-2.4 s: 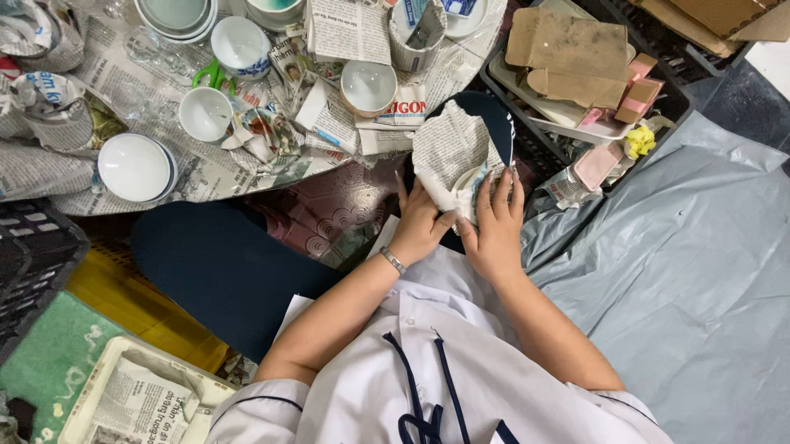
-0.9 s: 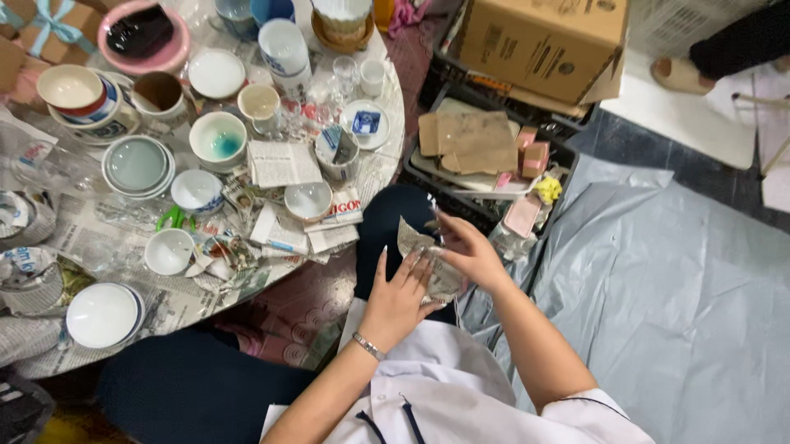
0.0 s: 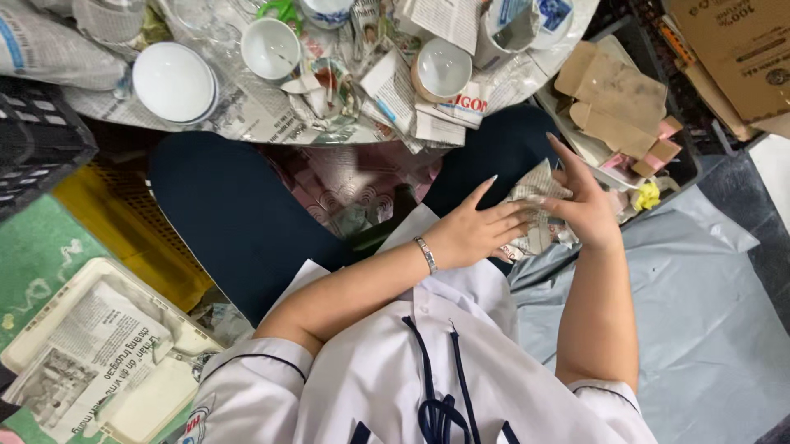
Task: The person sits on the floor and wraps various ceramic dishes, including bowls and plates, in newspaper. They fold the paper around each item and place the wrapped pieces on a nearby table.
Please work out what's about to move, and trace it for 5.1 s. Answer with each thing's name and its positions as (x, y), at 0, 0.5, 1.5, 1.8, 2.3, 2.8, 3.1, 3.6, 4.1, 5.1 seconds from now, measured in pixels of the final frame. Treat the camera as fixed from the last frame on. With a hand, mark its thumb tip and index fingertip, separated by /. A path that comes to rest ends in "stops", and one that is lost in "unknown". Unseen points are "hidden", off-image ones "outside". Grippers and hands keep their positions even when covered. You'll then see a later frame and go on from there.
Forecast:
bowl wrapped in newspaper: (533, 216) (528, 230) (482, 230) (465, 219) (441, 217) (443, 208) (444, 206) (428, 209) (399, 200) (375, 165)
left hand: (506, 251)/(528, 221) (502, 249)/(526, 234) (470, 253)/(474, 198) (465, 236)/(460, 182) (427, 191)/(427, 183) (426, 188)/(419, 191) (428, 185)/(420, 192) (411, 191)/(414, 172) (376, 184)/(386, 181) (320, 152)/(342, 124)
right hand: (548, 209)/(557, 156) (549, 227)/(534, 202) (473, 262)/(476, 242) (466, 237)/(451, 219) (442, 229)/(434, 232) (480, 191)/(455, 200) (479, 184)/(459, 203) (467, 174)/(443, 183) (429, 161)/(413, 163) (411, 124)/(395, 136)

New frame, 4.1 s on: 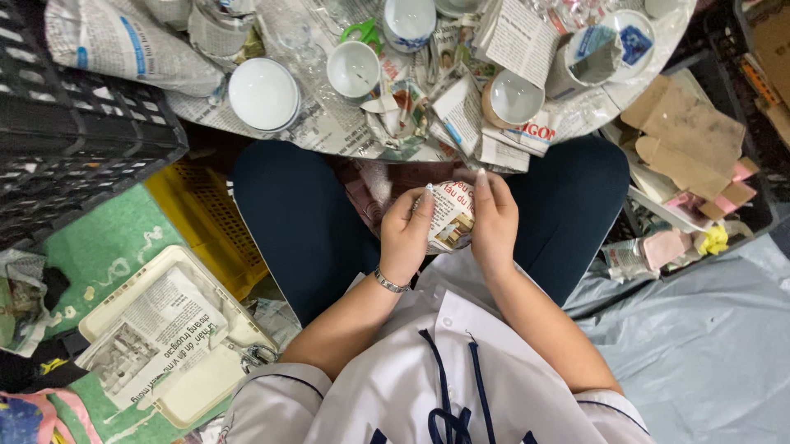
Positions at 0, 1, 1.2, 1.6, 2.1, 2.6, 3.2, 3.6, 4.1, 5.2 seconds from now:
bowl wrapped in newspaper: (448, 216) (429, 180) (450, 168) (476, 127) (396, 101) (395, 111) (398, 96) (386, 104) (391, 84) (400, 58)
left hand: (429, 198)/(436, 196) (382, 163)/(404, 138) (384, 162)/(404, 150) (407, 147)/(363, 98) (424, 150)/(354, 93) (413, 139)/(360, 91) (376, 125)/(352, 89) (345, 150)/(347, 129) (368, 135)/(368, 108) (441, 145)/(424, 104)
right hand: (483, 182)/(466, 181) (468, 144)/(450, 153) (494, 130)/(476, 133) (520, 89)/(497, 81) (421, 42)/(414, 67) (416, 58)/(422, 57) (380, 90)/(384, 50) (378, 165)/(376, 107) (395, 122)/(375, 85) (487, 138)/(502, 99)

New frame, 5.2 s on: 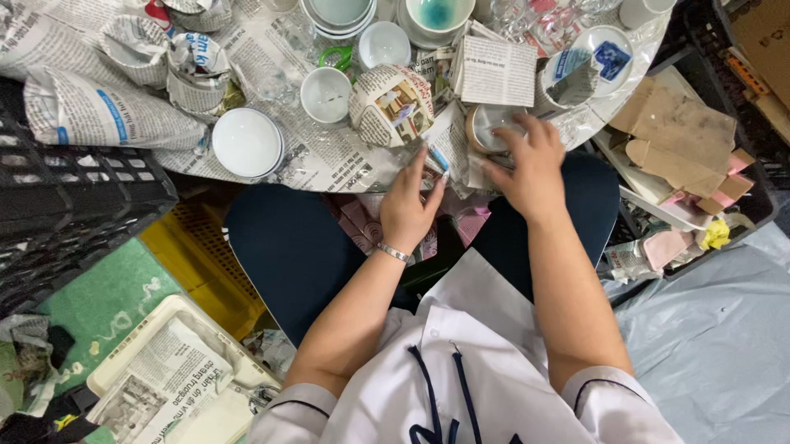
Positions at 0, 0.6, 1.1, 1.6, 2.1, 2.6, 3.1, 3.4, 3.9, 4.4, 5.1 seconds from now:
newspaper sheet with blue print: (444, 146) (457, 149) (464, 177) (431, 219) (446, 205) (447, 195) (433, 205) (418, 198) (445, 205) (473, 226) (547, 267)
left hand: (443, 180)/(421, 144) (447, 156)/(439, 133) (425, 193)/(418, 195) (406, 204)/(393, 188) (450, 232)/(426, 186) (434, 225)/(429, 199) (415, 221)/(409, 215) (381, 197)/(378, 181) (413, 231)/(411, 217) (432, 234)/(435, 223) (520, 332)/(535, 328)
right hand: (487, 168)/(498, 131) (484, 165)/(487, 130) (487, 162)/(489, 130) (443, 219)/(438, 211) (472, 198)/(459, 207) (447, 213)/(439, 202) (458, 200)/(446, 190) (450, 208)/(453, 204) (502, 189)/(478, 197) (546, 176)/(508, 178) (614, 282)/(615, 294)

